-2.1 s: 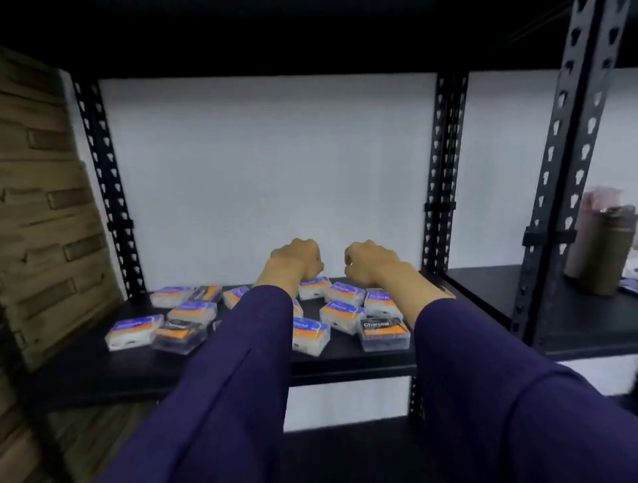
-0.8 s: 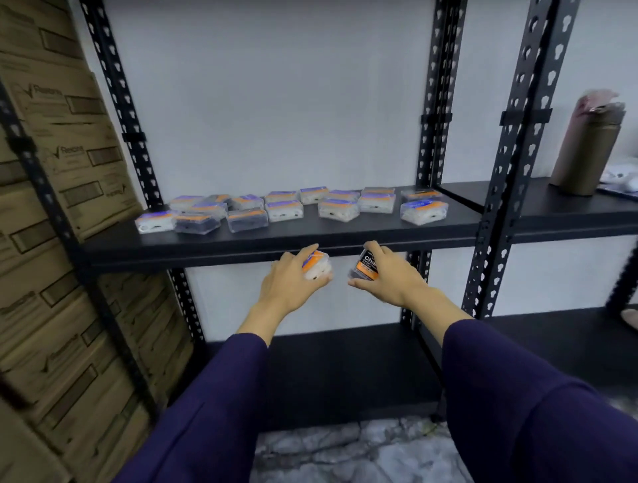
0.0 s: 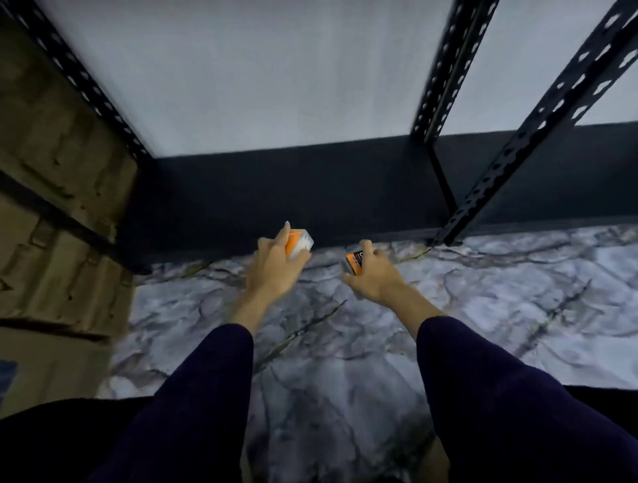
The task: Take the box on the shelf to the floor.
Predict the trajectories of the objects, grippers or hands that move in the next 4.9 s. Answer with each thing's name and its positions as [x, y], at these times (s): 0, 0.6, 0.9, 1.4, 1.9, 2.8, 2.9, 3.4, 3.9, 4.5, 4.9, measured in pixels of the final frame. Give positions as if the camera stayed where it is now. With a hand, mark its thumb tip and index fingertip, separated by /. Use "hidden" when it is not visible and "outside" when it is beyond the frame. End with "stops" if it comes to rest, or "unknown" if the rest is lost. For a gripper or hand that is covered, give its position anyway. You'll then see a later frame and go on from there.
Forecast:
blue and orange plastic box: [298, 242] [301, 284] [306, 278] [312, 272] [305, 278] stops
black and orange charcoal box: [355, 262] [338, 270] [341, 274] [337, 268] [346, 277] stops
blue and orange plastic box: outside outside outside outside outside outside outside outside outside [338, 124] [325, 247]
blue and orange plastic box: outside outside outside outside outside outside outside outside outside [418, 124] [378, 250]
left hand: [305, 247]/[282, 219] [308, 282]/[295, 264] [311, 281]/[300, 265] [309, 273]/[309, 264] [336, 178]/[330, 181] outside outside outside outside [371, 152]/[354, 94] [341, 257]/[330, 233]
right hand: [339, 276]/[358, 246] [335, 275]/[344, 261] [338, 286]/[341, 267] [342, 275]/[345, 259] [385, 168]/[391, 172] outside outside outside outside [384, 144]/[421, 88] [366, 255]/[389, 240]

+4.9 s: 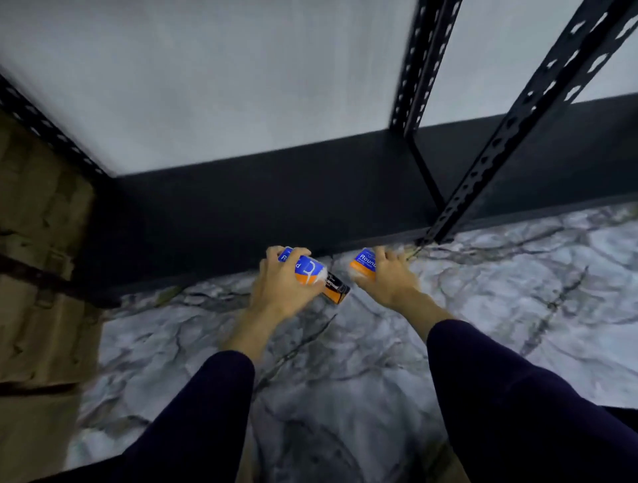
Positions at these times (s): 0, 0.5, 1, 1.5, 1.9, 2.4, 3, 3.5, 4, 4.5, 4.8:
blue and orange plastic box: [304, 267] [333, 284] stops
blue and orange plastic box: [365, 262] [365, 279] stops
purple and orange plastic box: outside outside outside outside outside outside outside outside outside [269, 167] [283, 262]
black and orange charcoal box: outside outside outside outside outside outside outside outside outside [372, 154] [370, 254]
left hand: [324, 276]/[309, 250] [342, 297]/[336, 267] [339, 294]/[335, 263] [323, 212]/[323, 210] outside outside outside outside outside [295, 182]/[246, 122] [294, 263]/[267, 242]
right hand: [351, 269]/[376, 248] [361, 288]/[373, 267] [368, 287]/[370, 273] [377, 206]/[378, 202] outside outside outside outside outside [344, 165]/[388, 119] [352, 265]/[376, 233]

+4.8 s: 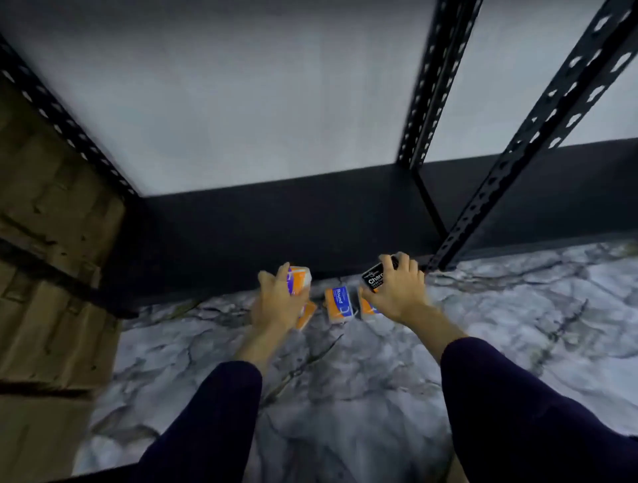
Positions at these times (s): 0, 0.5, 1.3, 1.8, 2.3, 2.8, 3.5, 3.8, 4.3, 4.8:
purple and orange plastic box: [297, 280] [297, 302] [298, 319] stops
black and orange charcoal box: [377, 276] [366, 297] stops
black and orange charcoal box: outside outside outside outside outside outside outside outside outside [289, 260]
black and orange charcoal box: outside outside outside outside outside outside outside outside outside [366, 253]
left hand: [307, 281]/[283, 261] [310, 308]/[289, 289] [299, 280]/[301, 279] [196, 141]/[202, 148] outside outside outside outside outside [297, 278]/[279, 234]
right hand: [360, 285]/[382, 257] [356, 304]/[372, 283] [350, 277]/[347, 274] [273, 143]/[278, 133] outside outside outside outside outside [349, 272]/[376, 231]

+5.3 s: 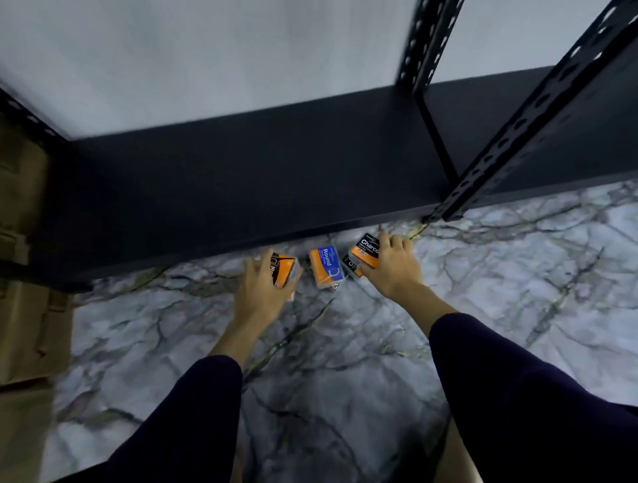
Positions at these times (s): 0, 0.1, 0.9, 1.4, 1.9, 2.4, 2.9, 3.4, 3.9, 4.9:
left hand: [295, 272]/[268, 247] [294, 274]/[270, 248] [287, 247]/[285, 237] [262, 43]/[256, 63] unknown
right hand: [358, 260]/[385, 234] [356, 257]/[381, 236] [361, 230]/[362, 227] outside unknown

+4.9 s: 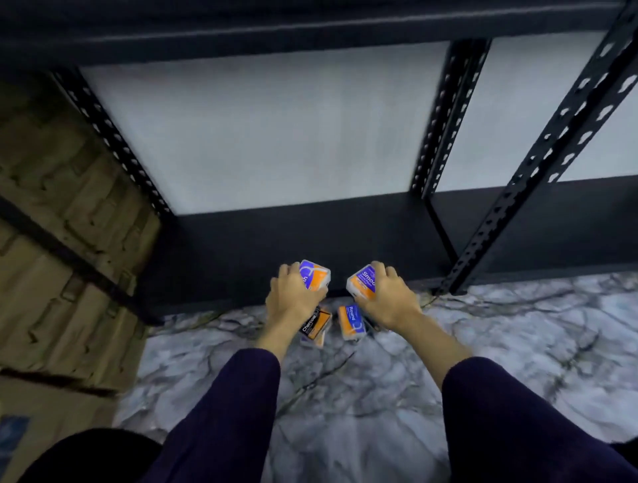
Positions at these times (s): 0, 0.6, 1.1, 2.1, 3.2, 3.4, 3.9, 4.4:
purple and orange plastic box: [314, 275] [318, 316] [319, 311] [308, 316] stops
purple and orange plastic box: [363, 282] [346, 308] [349, 309] [357, 319] stops
left hand: [328, 284]/[303, 271] [326, 325]/[309, 304] [330, 318]/[306, 291] [14, 74]/[22, 80] outside outside outside outside
right hand: [351, 291]/[373, 265] [337, 309]/[356, 292] [347, 310]/[355, 298] [117, 67]/[128, 75] outside outside outside outside

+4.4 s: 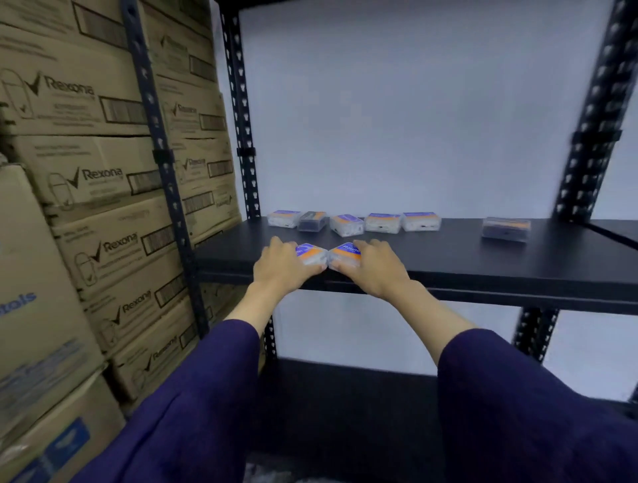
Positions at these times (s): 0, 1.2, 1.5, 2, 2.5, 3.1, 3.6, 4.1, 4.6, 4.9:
purple and orange plastic box: [311, 255] outside outside outside outside outside hidden hidden hidden hidden
blue and orange plastic box: [345, 255] outside outside outside outside outside hidden hidden hidden hidden
purple and orange plastic box: [421, 221] [421, 221] [421, 221] [421, 221] [421, 221] [421, 221] [421, 221] [421, 221] [421, 221] [442, 235]
black and orange charcoal box: [506, 229] [506, 229] [506, 229] [506, 229] [506, 229] [506, 229] [506, 229] [506, 229] [506, 229] [488, 238]
left hand: [327, 262]/[295, 250] outside outside outside [452, 441]/[442, 436] [462, 309]/[445, 305] [460, 261]/[450, 259] [452, 236]/[446, 226] [451, 231]/[431, 216] [454, 224]/[440, 228]
right hand: [331, 260]/[354, 251] outside outside outside [480, 442]/[486, 446] [489, 314]/[499, 309] [493, 261]/[498, 251] [491, 245]/[504, 227] [488, 240]/[505, 224] [495, 225]/[501, 225]

